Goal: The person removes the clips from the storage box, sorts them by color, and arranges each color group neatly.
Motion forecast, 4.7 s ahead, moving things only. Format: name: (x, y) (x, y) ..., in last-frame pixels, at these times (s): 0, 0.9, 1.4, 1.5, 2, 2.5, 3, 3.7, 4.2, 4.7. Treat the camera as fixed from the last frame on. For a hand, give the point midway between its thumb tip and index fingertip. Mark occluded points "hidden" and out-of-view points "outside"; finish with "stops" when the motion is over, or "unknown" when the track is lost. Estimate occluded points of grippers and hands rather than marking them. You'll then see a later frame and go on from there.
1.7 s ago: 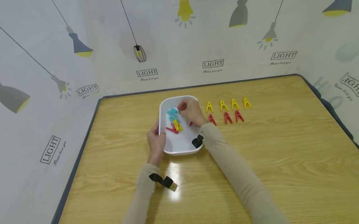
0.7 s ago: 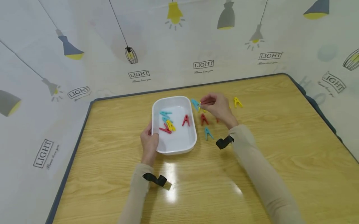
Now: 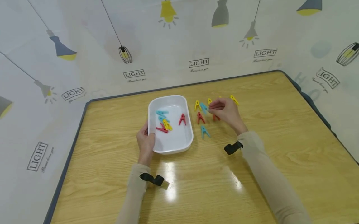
light blue clothespin: (204, 108) (220, 122) (220, 127) stops
right hand: (208, 109) (223, 122) (223, 125) (222, 124) (205, 110) (183, 107) (166, 104) (164, 105) (167, 109) (167, 109)

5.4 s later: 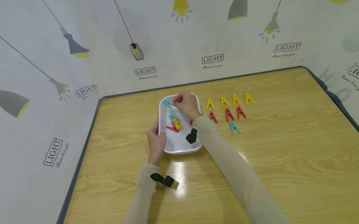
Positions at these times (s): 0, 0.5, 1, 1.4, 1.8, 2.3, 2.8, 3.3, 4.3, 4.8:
light blue clothespin: (168, 104) (185, 93) (207, 88) (217, 90) (235, 90) (252, 92) (261, 97) stops
right hand: (175, 103) (192, 94) (213, 90) (223, 92) (240, 93) (254, 95) (262, 99) (263, 96) (224, 88) (199, 90)

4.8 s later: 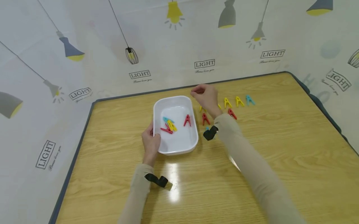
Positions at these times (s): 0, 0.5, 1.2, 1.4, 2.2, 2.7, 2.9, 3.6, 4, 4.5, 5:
yellow clothespin: (172, 126) (172, 126) (172, 126) (170, 125) (165, 119) (165, 113) (165, 113) (175, 100) (198, 90) (227, 89) (246, 93)
right hand: (192, 93) (171, 100) (171, 123) (172, 127) (168, 117) (171, 110) (172, 110) (182, 100) (203, 92) (229, 92) (247, 96)

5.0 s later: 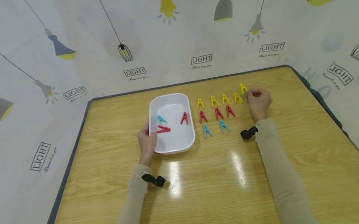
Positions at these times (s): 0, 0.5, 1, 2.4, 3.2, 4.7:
light blue clothespin: (247, 96) (247, 96) (249, 96) (257, 97) (247, 112) hidden
yellow clothespin: (244, 89) (246, 94) (246, 97) stops
right hand: (245, 92) (246, 96) (248, 94) (259, 99) (249, 113) (194, 104)

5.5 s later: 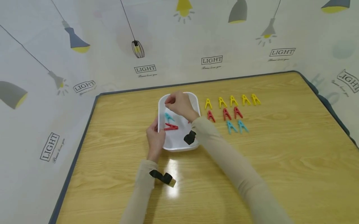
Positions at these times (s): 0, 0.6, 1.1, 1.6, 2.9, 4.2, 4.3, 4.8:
red clothespin: (172, 127) (171, 129) (172, 123) (172, 113) (209, 99) (250, 111) stops
right hand: (167, 105) (166, 121) (168, 117) (175, 107) (215, 99) (254, 113) (254, 113) (237, 105)

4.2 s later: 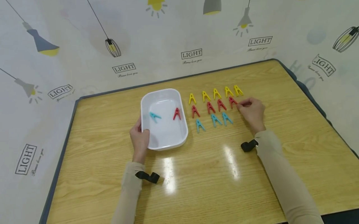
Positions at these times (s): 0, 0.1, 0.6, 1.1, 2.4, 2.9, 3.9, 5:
light blue clothespin: (155, 116) (155, 116) (155, 116) (155, 116) (154, 116) (153, 111) (198, 87) (238, 112)
right hand: (237, 104) (237, 104) (219, 98) (175, 95) (161, 116) (161, 111) (204, 91) (241, 115)

